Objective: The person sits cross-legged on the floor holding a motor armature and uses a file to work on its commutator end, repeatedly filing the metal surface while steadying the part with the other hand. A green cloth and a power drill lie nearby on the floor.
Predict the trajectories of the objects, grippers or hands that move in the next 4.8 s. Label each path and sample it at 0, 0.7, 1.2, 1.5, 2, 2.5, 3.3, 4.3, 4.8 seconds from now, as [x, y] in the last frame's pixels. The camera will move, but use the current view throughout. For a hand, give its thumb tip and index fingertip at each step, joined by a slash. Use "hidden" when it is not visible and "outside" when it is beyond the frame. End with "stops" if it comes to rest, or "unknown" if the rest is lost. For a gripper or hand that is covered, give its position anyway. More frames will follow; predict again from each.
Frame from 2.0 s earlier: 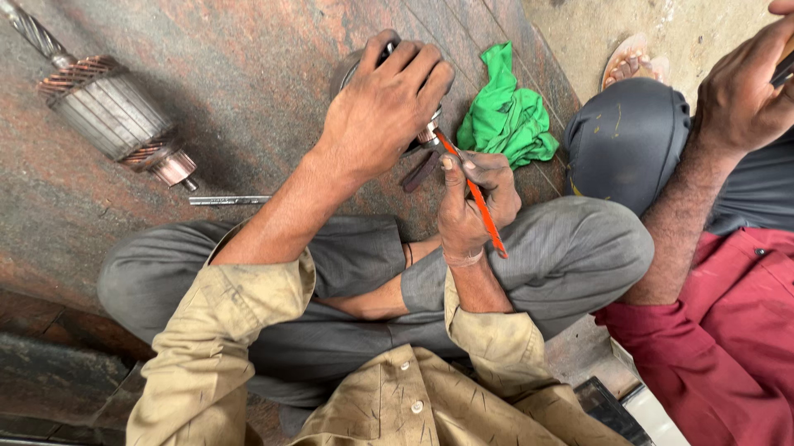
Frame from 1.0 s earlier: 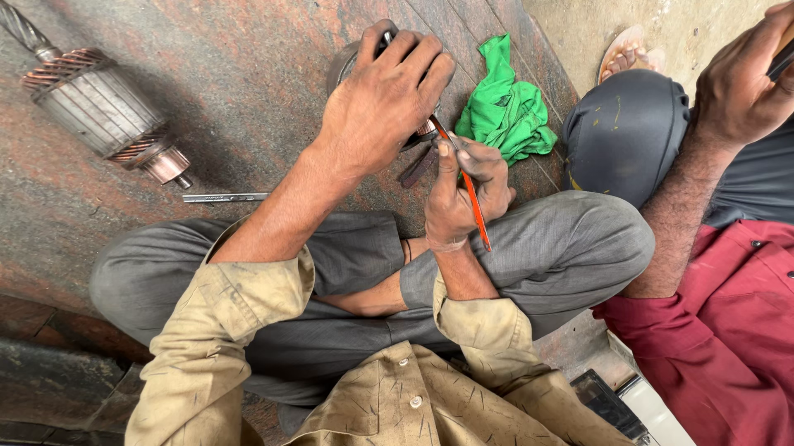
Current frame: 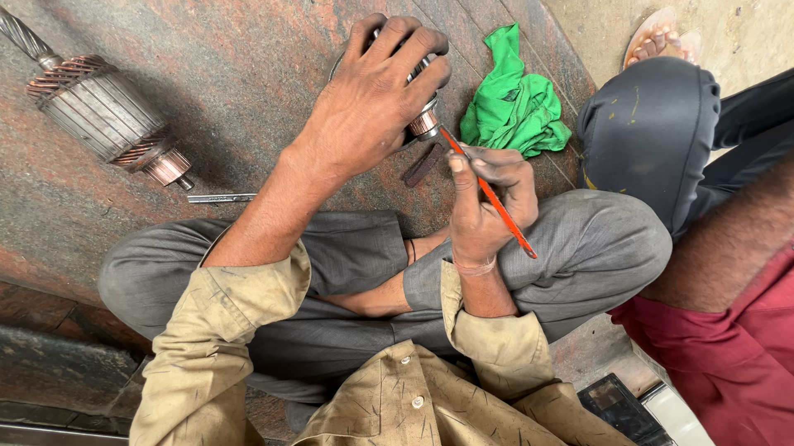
orange hacksaw blade: [488, 191] [479, 196] [463, 192] [459, 196] [480, 191] [467, 195] [454, 201] [453, 186] [450, 185]
left hand: [408, 103]/[431, 69] [427, 94]/[454, 65] [424, 105]/[447, 69] [419, 103]/[444, 70] [410, 108]/[440, 75] [408, 110]/[441, 74] [413, 104]/[447, 63] [418, 107]/[440, 71] [415, 107]/[438, 70]
right hand: [455, 156]/[479, 170] [448, 158]/[469, 172] [438, 152]/[453, 170] [437, 154]/[450, 175] [446, 158]/[470, 169] [441, 149]/[455, 171] [433, 152]/[446, 173] [430, 145]/[448, 161] [431, 144]/[446, 169]

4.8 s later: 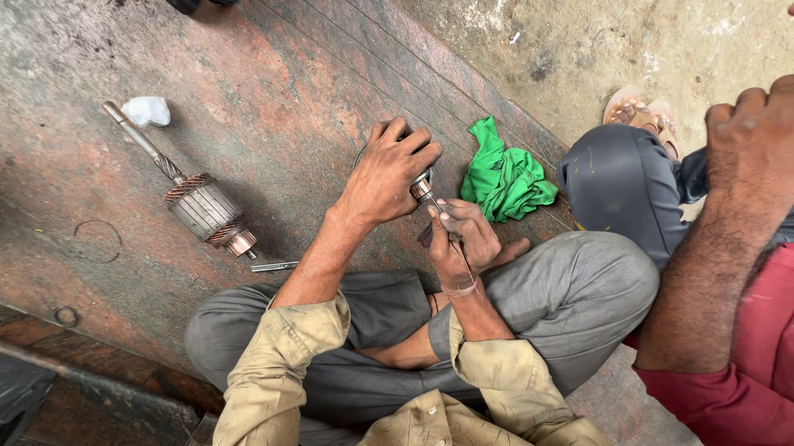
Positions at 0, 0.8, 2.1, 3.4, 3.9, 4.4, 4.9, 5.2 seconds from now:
orange hacksaw blade: [454, 237] [439, 242] [454, 243] [456, 234] [457, 240] [467, 234] [448, 246] [453, 249]
right hand: [435, 207]/[448, 224] [421, 207]/[430, 218] [432, 205]/[445, 220] [431, 201]/[448, 215] [435, 208]/[447, 221] [435, 209]/[454, 212] [431, 208]/[439, 223] [438, 214]/[446, 230]

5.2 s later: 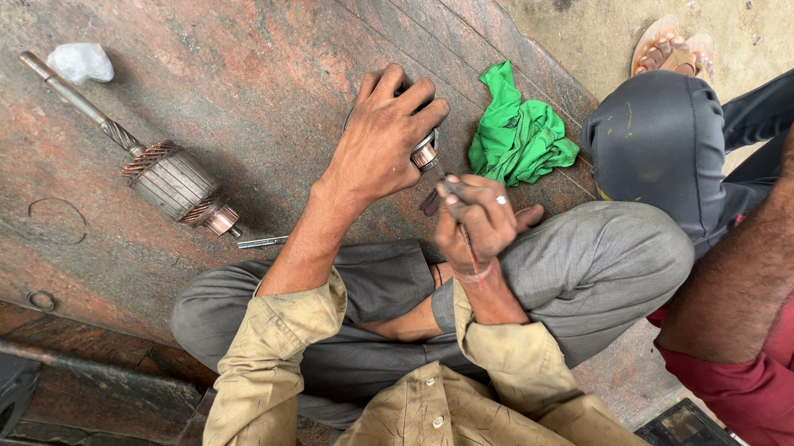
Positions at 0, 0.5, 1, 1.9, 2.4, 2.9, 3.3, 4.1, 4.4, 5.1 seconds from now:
orange hacksaw blade: [460, 224] [474, 211] [468, 208] [489, 207] [470, 211] [492, 217] [478, 218] [470, 204] [469, 213] [470, 216]
right hand: [444, 184]/[453, 203] [443, 180]/[467, 192] [439, 171]/[460, 189] [453, 179]/[478, 185] [439, 173]/[463, 188] [460, 180]/[477, 190] [445, 181]/[467, 198] [440, 171]/[462, 184] [441, 180]/[460, 192] [441, 177]/[460, 191]

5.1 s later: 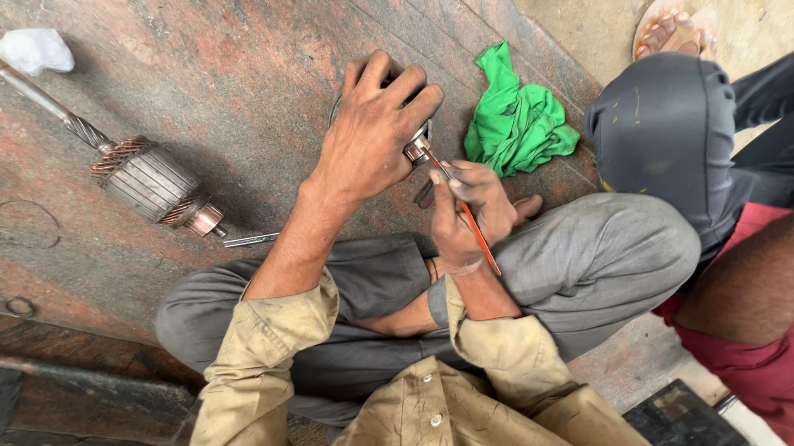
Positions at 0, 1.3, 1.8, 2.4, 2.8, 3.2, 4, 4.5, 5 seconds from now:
orange hacksaw blade: [466, 211] [465, 199] [460, 212] [463, 214] [462, 198] [461, 198] [456, 204] [523, 222] [541, 248]
motor armature with copper commutator: [393, 107] [393, 106] [393, 106] [392, 103] [392, 102] [390, 102] [379, 106] [403, 116] [420, 137]
left hand: [418, 135]/[429, 99] [418, 135]/[428, 98] [414, 132]/[432, 98] [417, 131]/[433, 96] [417, 132]/[430, 94] [412, 135]/[429, 92] [397, 131]/[413, 90] [427, 124]/[444, 86] [448, 129]/[480, 93]
right hand: [435, 170]/[456, 185] [436, 163]/[456, 177] [431, 171]/[451, 191] [432, 167]/[451, 186] [434, 162]/[454, 174] [431, 163]/[453, 177] [427, 162]/[447, 171] [492, 183]/[510, 189] [510, 216]/[526, 215]

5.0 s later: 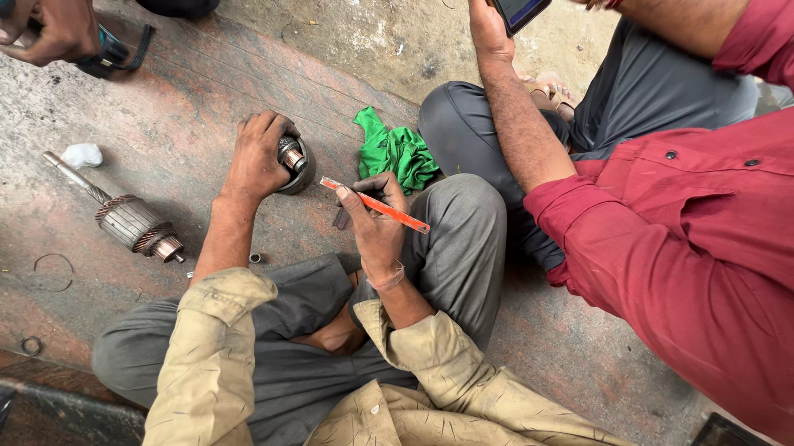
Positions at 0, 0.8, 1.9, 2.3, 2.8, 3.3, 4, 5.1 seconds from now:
orange hacksaw blade: [375, 204] [376, 205] [364, 202] [363, 203] [373, 185] [357, 153] [370, 162] [368, 173]
motor armature with copper commutator: [280, 147] [283, 147] [278, 149] [277, 149] [277, 146] [282, 147] [292, 150] [297, 147]
left hand: [304, 143]/[308, 114] [302, 145]/[309, 111] [298, 144]/[302, 109] [298, 147]/[300, 108] [289, 145]/[289, 112] [287, 163]/[287, 123] [301, 162]/[301, 130] [312, 154]/[313, 122]
right hand: [336, 178]/[353, 180] [335, 177]/[353, 179] [319, 176]/[338, 178] [316, 176]/[336, 177] [329, 173]/[347, 170] [327, 150]/[332, 141] [341, 164]/[352, 155] [343, 168]/[355, 162]

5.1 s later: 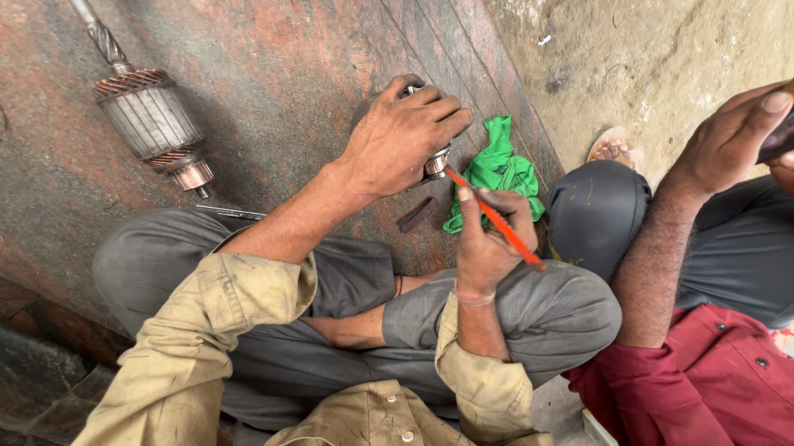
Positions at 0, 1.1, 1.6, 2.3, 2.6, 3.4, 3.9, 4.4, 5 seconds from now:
orange hacksaw blade: [494, 217] [468, 227] [460, 233] [462, 228] [465, 223] [458, 237] [462, 219] [467, 217] [464, 228]
right hand: [464, 190]/[484, 194] [451, 194]/[465, 209] [444, 193]/[455, 207] [444, 192]/[459, 204] [450, 185]/[464, 199] [445, 198]/[454, 210] [446, 182]/[458, 199] [449, 173]/[463, 192] [448, 189]/[459, 205]

